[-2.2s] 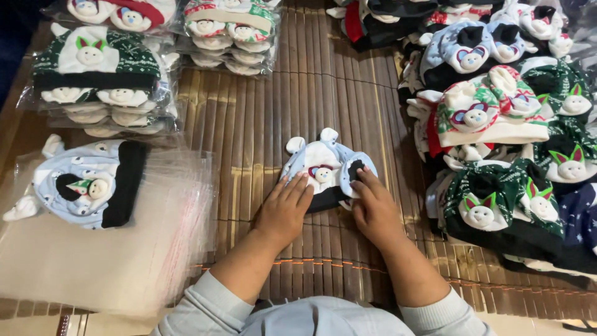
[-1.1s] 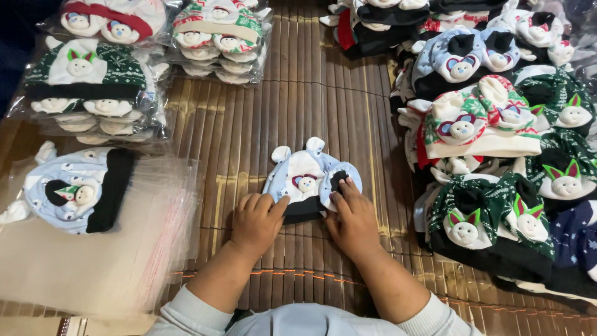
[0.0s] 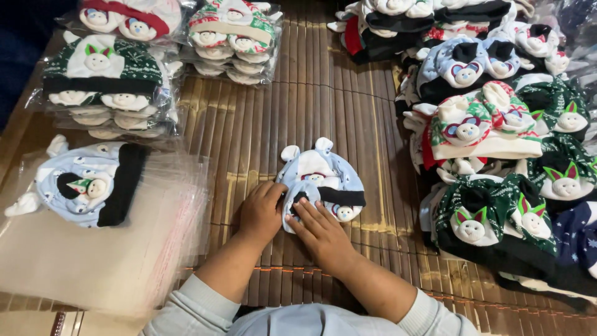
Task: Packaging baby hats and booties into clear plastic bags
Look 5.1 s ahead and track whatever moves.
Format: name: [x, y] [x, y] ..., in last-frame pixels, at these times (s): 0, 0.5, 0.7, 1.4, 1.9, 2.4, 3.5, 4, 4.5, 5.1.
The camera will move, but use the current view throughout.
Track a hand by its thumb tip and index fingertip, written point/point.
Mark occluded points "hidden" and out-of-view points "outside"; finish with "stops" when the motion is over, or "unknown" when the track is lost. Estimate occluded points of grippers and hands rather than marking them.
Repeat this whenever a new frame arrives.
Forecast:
left hand: [283, 199]/[286, 191] [295, 193]/[290, 187] [298, 195]/[297, 194] [284, 204]/[292, 190] [290, 208]/[295, 191] [279, 198]/[289, 191] [312, 206]/[317, 192] [311, 208]/[317, 193] [310, 207]/[315, 195] [309, 207]/[312, 200]
right hand: [300, 232]/[286, 216] [300, 226]/[290, 211] [299, 223]/[296, 212] [309, 229]/[306, 211] [362, 209]/[359, 190] [365, 215]/[364, 204] [329, 164]/[327, 154] [329, 178]/[330, 169] [329, 177]/[329, 170] [326, 181]/[319, 180]

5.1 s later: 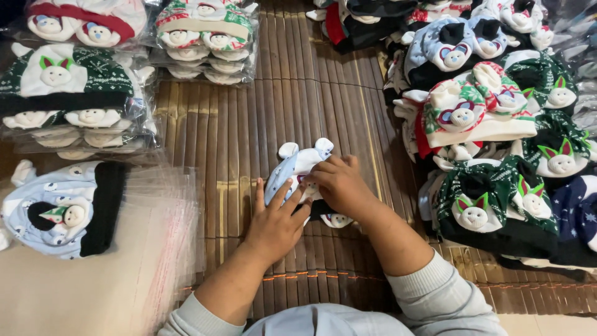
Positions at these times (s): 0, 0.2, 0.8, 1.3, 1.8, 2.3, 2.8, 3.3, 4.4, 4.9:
clear plastic bag: hidden hidden hidden hidden [82, 261] [80, 263] [72, 269] [88, 272] [127, 244] [143, 234]
left hand: [304, 214]/[306, 206] [306, 214]/[303, 211] [305, 217]/[308, 207] [290, 219]/[277, 189] [147, 282]/[115, 277] [117, 283]/[114, 276] [125, 284]/[118, 273] [129, 255]/[116, 226] [246, 229]/[225, 205] [251, 227]/[233, 198]
right hand: [319, 184]/[312, 183] [313, 191]/[305, 181] [327, 185]/[308, 173] [327, 194]/[313, 183] [326, 196]/[313, 183] [310, 208]/[290, 191] [185, 278]/[149, 246] [174, 246]/[155, 238] [350, 200]/[354, 190] [344, 196]/[362, 187]

